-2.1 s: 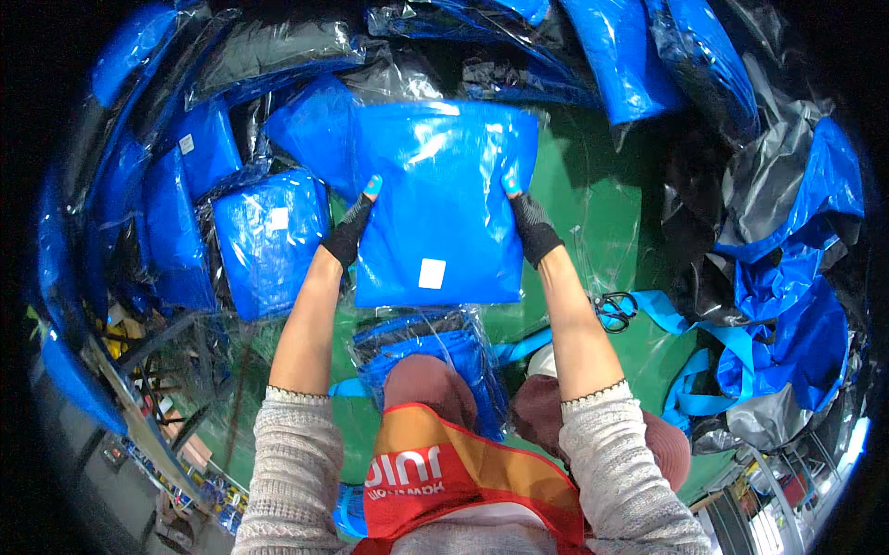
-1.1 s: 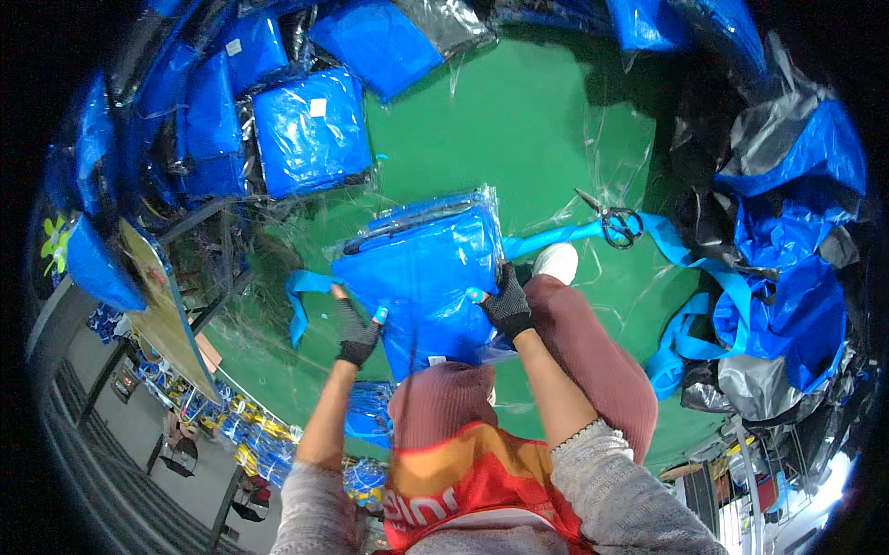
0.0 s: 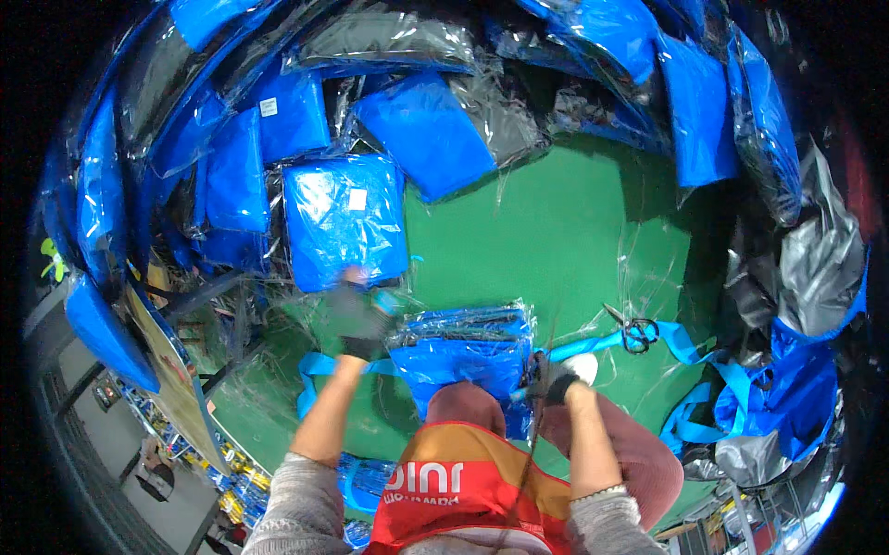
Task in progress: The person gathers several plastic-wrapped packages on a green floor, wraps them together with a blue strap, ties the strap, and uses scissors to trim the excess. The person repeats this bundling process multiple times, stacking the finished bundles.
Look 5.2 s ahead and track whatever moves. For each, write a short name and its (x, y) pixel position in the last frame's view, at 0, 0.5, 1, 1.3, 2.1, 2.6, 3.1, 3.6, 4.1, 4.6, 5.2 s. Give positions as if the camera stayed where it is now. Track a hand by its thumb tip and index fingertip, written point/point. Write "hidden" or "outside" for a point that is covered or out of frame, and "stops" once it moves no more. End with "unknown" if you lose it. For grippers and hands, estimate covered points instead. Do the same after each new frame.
blue plastic-wrapped package with white label: (344, 222) (377, 229) (361, 228) (380, 234) (413, 226) (437, 429) (453, 434) (463, 409) (476, 396) (465, 384) (496, 384)
plain blue plastic-wrapped package: (424, 135) (446, 173) (392, 221) (392, 221) (437, 331) (455, 370) (469, 405) hidden hidden hidden hidden
stack of blue plastic-wrapped packages: (461, 354) (461, 354) (461, 354) (461, 354) (461, 354) (461, 354) (461, 354) (473, 371) (471, 372) (453, 366) (459, 394)
left hand: (390, 304)/(371, 279) (373, 261)/(355, 250) (323, 289)/(347, 269) (316, 268)/(339, 253) (347, 244)/(356, 233) (375, 422)/(357, 403) (420, 435)/(374, 402) (470, 388)/(446, 342) (471, 378)/(442, 345) (422, 396)/(405, 387) (469, 425)/(465, 418)
right hand: (524, 376)/(538, 352) (519, 158)/(526, 155) (372, 333)/(362, 292) (424, 197)/(466, 153) (443, 202)/(463, 171) (489, 445)/(519, 392) (495, 440)/(523, 401) (484, 429)/(515, 403) (504, 415)/(536, 389) (466, 375)/(487, 317) (456, 389)/(446, 327)

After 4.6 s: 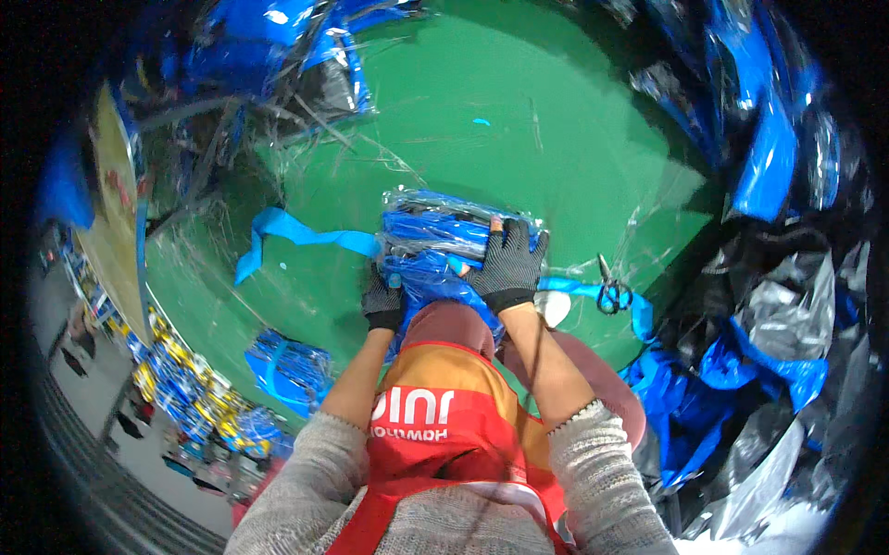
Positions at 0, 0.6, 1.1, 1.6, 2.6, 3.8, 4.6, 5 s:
blue plastic-wrapped package with white label: (439, 282) (468, 290) (442, 271) (460, 275) (451, 253) hidden hidden hidden
stack of blue plastic-wrapped packages: (447, 257) (441, 287) (418, 265) (459, 245) (457, 262) stops
long light blue strap: (639, 305) (639, 305) (639, 305) (639, 305) (604, 262) (508, 308) (519, 331) (494, 313)
left hand: (389, 282)/(371, 268) (417, 328)/(413, 320) (390, 333)/(385, 326) (419, 267)/(400, 239) (347, 221)/(353, 220) (461, 313)/(474, 294) (486, 486)/(518, 442) (410, 420)/(407, 405)
right hand: (459, 271)/(502, 218) (446, 282)/(455, 212) (450, 258)/(464, 213) (503, 252)/(505, 229) (630, 234)/(637, 245) (483, 395)/(493, 376) (515, 385)/(515, 379) (635, 411)/(630, 404)

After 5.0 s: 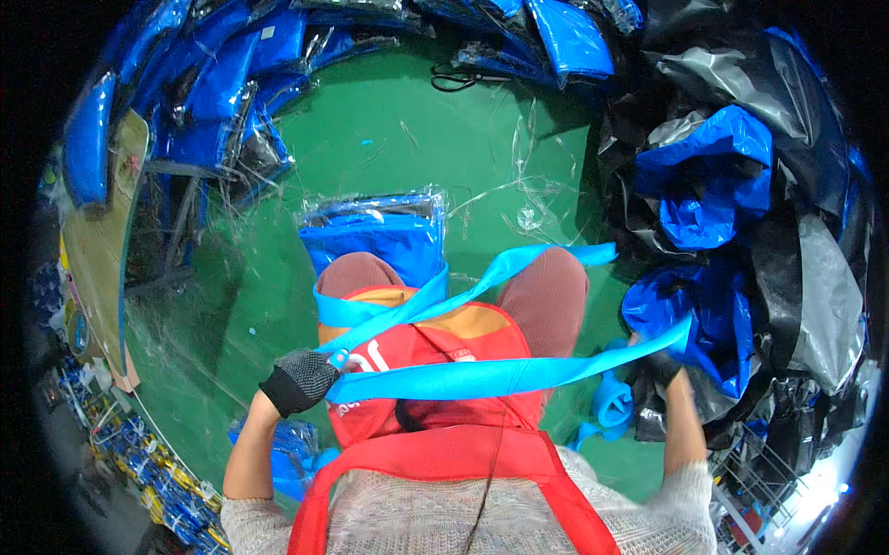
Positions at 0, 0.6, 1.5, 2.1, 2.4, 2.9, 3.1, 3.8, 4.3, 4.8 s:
stack of blue plastic-wrapped packages: (378, 243) (378, 243) (378, 243) (430, 260) (420, 261) (414, 257) (429, 261) (410, 271) (385, 233) (402, 271)
long light blue strap: (444, 305) (386, 294) (372, 285) (452, 288) (421, 279) (421, 272) (456, 267) (405, 272) (373, 243) (408, 300)
left hand: (348, 371)/(348, 364) (326, 315)/(318, 295) (366, 387)/(357, 377) (405, 345)/(406, 342) (390, 343)/(392, 340) (390, 351)/(391, 347) (391, 323)/(389, 318) (343, 288)/(341, 278) unknown
right hand: (640, 325)/(632, 325) (460, 257)/(453, 260) (364, 182)/(361, 168) (485, 196)/(487, 191) (465, 176)/(468, 176) (443, 189)/(446, 183) (452, 190)/(454, 178) (458, 233)/(465, 209) (455, 198)/(463, 159) (478, 287)/(484, 269)

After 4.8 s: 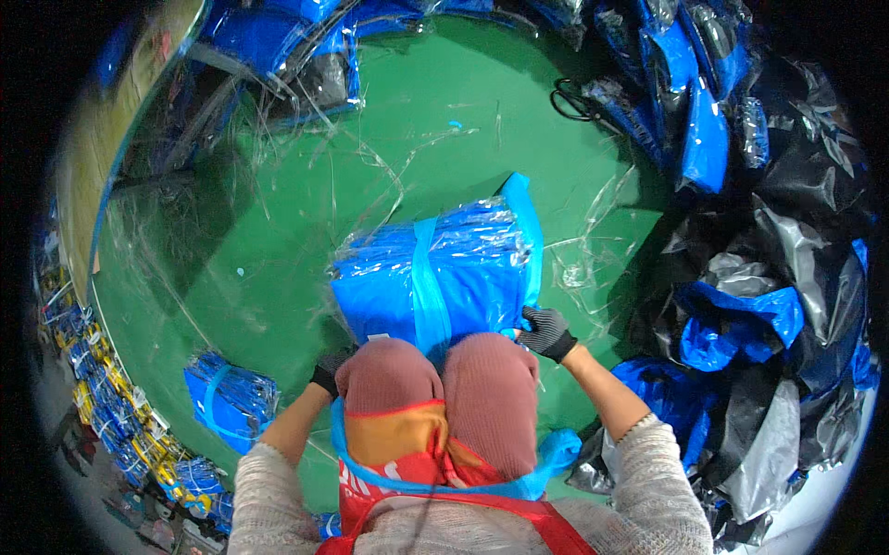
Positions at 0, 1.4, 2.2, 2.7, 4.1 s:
stack of blue plastic-wrapped packages: (433, 277) (430, 245) stops
long light blue strap: (431, 312) (437, 326) (387, 328) (394, 323) (382, 298)
left hand: (354, 365)/(355, 355) (311, 345)/(315, 357) (323, 330)/(332, 336) (319, 319)/(328, 315) (335, 287)/(347, 283)
right hand: (511, 335)/(520, 315) (551, 280)/(550, 293) (344, 292)/(355, 283) (336, 299)/(346, 294) (327, 302)/(325, 294)

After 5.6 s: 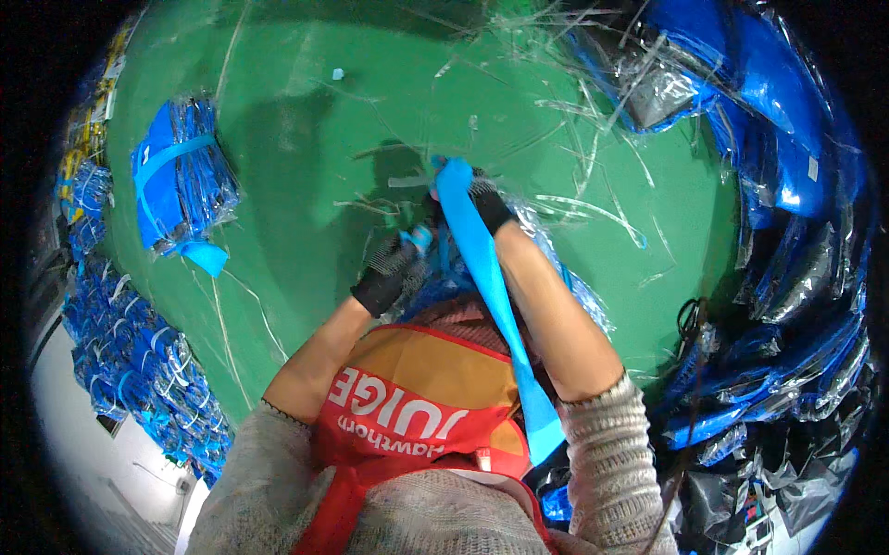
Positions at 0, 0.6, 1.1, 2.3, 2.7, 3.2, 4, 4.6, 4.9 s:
long light blue strap: (479, 257) (452, 290) (423, 326) (465, 324) (472, 318) (471, 349) (382, 354) (465, 377) (454, 376)
black scissors: (690, 326) (690, 326) (690, 326) (690, 326) (690, 326) (690, 326) (695, 315) (637, 394) (594, 421)
left hand: (412, 243)/(419, 239) (395, 232)/(403, 231) (372, 291)/(379, 271) (414, 239)/(418, 225) (430, 235)/(435, 223) (418, 196)/(411, 183) (378, 248)/(378, 230) (453, 296)/(440, 285) (465, 283)/(471, 257)
right hand: (428, 188)/(432, 193) (414, 264)/(424, 259) (428, 252)/(429, 244) (430, 246)/(420, 230) (445, 258)/(439, 245) (380, 268)/(404, 279) (689, 298)/(695, 306) (615, 388)/(616, 377) (565, 417)/(589, 377)

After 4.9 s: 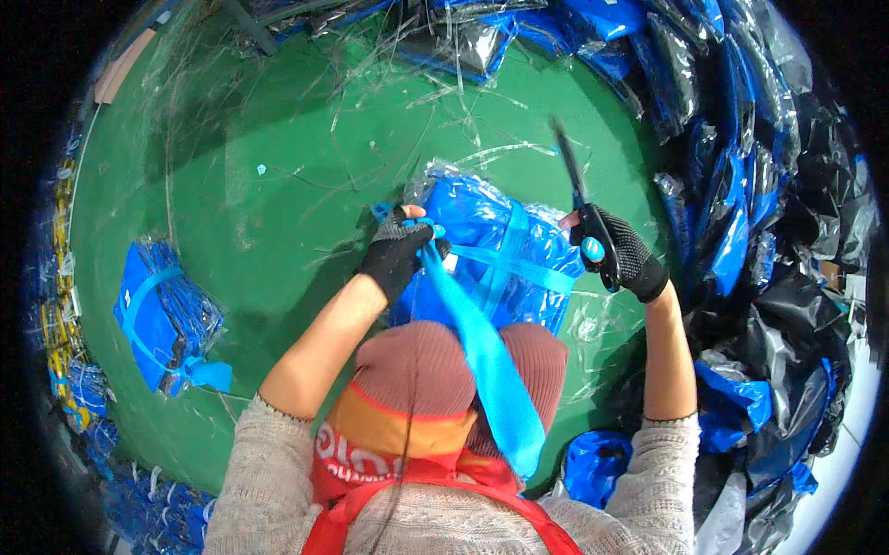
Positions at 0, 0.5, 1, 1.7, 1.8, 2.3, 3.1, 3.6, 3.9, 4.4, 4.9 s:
stack of blue plastic-wrapped packages: (493, 257) (493, 257) (493, 257) (493, 257) (493, 257) (493, 257) (493, 257) (493, 257) (493, 257) (493, 257) (474, 250)
long light blue strap: (472, 326) (419, 376) (448, 329) (456, 341) (454, 341) (461, 339) (461, 352) (457, 341) (459, 329) (447, 345) (468, 242)
black scissors: (586, 215) (455, 322) (584, 310) (496, 291) (489, 290) (480, 273) (606, 290) (481, 291) (491, 258) (465, 254) (580, 254)
left hand: (427, 232)/(420, 214) (376, 340)/(387, 344) (374, 278)/(373, 278) (403, 267)/(418, 258) (402, 266)/(419, 255) (406, 251)/(420, 241) (385, 242)/(378, 201) (393, 253)/(399, 246) (385, 231)/(390, 219) (387, 213)/(391, 203) (391, 279)/(387, 262)
right hand: (579, 263)/(569, 223) (463, 336)/(458, 343) (577, 338)/(583, 307) (529, 319)/(506, 277) (519, 314)/(488, 285) (502, 300)/(492, 282) (597, 300)/(593, 293) (502, 316)/(501, 278) (511, 295)/(515, 249) (495, 275)/(498, 249) (568, 239)/(556, 231)

